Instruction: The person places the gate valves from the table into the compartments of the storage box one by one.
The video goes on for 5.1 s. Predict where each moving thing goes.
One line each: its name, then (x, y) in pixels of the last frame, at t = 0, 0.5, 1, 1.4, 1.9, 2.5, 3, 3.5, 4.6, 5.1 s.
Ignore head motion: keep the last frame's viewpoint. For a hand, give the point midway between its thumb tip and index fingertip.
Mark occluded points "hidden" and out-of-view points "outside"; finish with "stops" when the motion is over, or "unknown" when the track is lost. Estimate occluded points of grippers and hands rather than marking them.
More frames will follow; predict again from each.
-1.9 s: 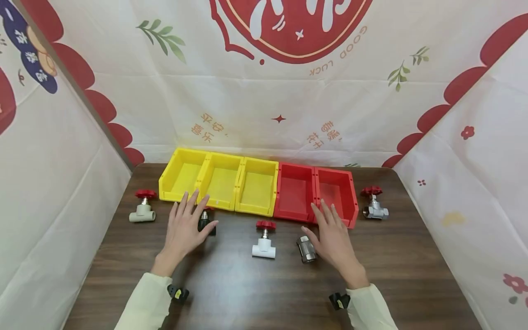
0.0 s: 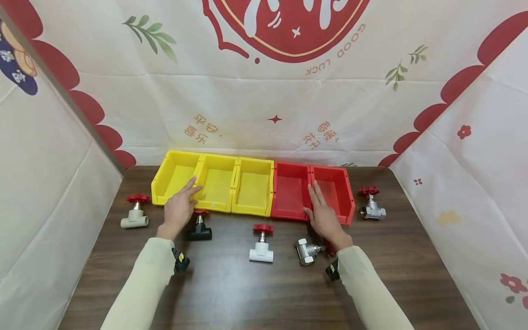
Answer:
left hand: (209, 194) (209, 193) (209, 192) (210, 191) (211, 189) (211, 193) (202, 207) (187, 220) (162, 228) (158, 226)
right hand: (314, 197) (313, 191) (314, 186) (313, 185) (313, 183) (311, 177) (279, 174) (268, 177) (272, 180) (273, 178)

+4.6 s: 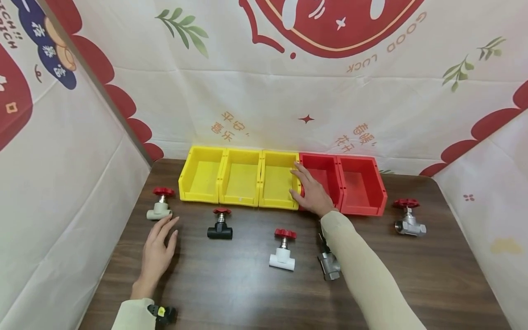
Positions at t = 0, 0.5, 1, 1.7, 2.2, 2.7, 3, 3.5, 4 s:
left hand: (185, 225) (181, 223) (182, 223) (178, 215) stops

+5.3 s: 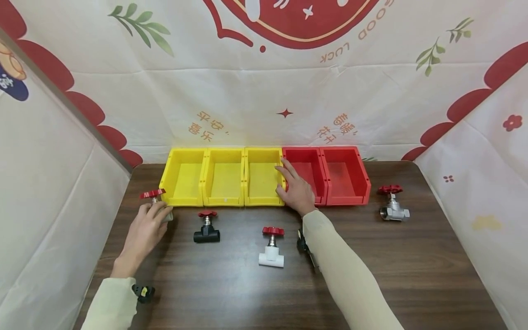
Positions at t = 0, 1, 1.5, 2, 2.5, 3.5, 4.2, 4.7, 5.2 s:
beige valve with red handwheel: (157, 208) (175, 182) (180, 176) (185, 174) (186, 177) stops
left hand: (178, 216) (192, 192) (198, 186) (201, 184) (203, 187) (204, 185) (205, 185) (204, 183) (199, 195)

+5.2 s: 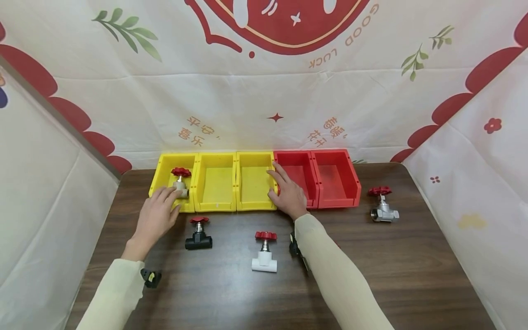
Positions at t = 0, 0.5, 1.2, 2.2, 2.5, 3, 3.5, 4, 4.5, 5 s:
black valve with red handwheel: (199, 236) (199, 236) (199, 236) (199, 236) (199, 236) (199, 236) (199, 236) (200, 235) (202, 232) (207, 224)
left hand: (189, 200) (197, 213) (214, 228) (225, 244) (224, 243) (222, 240) (221, 239) (219, 240) (221, 236) (227, 230)

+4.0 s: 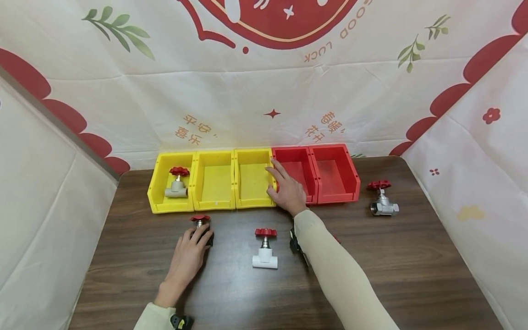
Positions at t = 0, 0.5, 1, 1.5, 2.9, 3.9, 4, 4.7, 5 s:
black valve with red handwheel: (200, 234) (202, 231) (206, 223) (210, 211) (216, 180) stops
left hand: (218, 238) (221, 235) (226, 228) (229, 215) (232, 185) stops

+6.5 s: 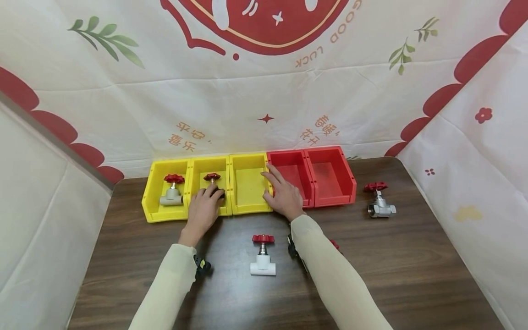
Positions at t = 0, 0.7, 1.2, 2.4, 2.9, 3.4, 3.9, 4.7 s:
left hand: (232, 195) (217, 192) (208, 189) (203, 189) stops
right hand: (271, 183) (271, 183) (271, 183) (271, 183) (270, 185) (272, 204) (265, 246) (260, 272)

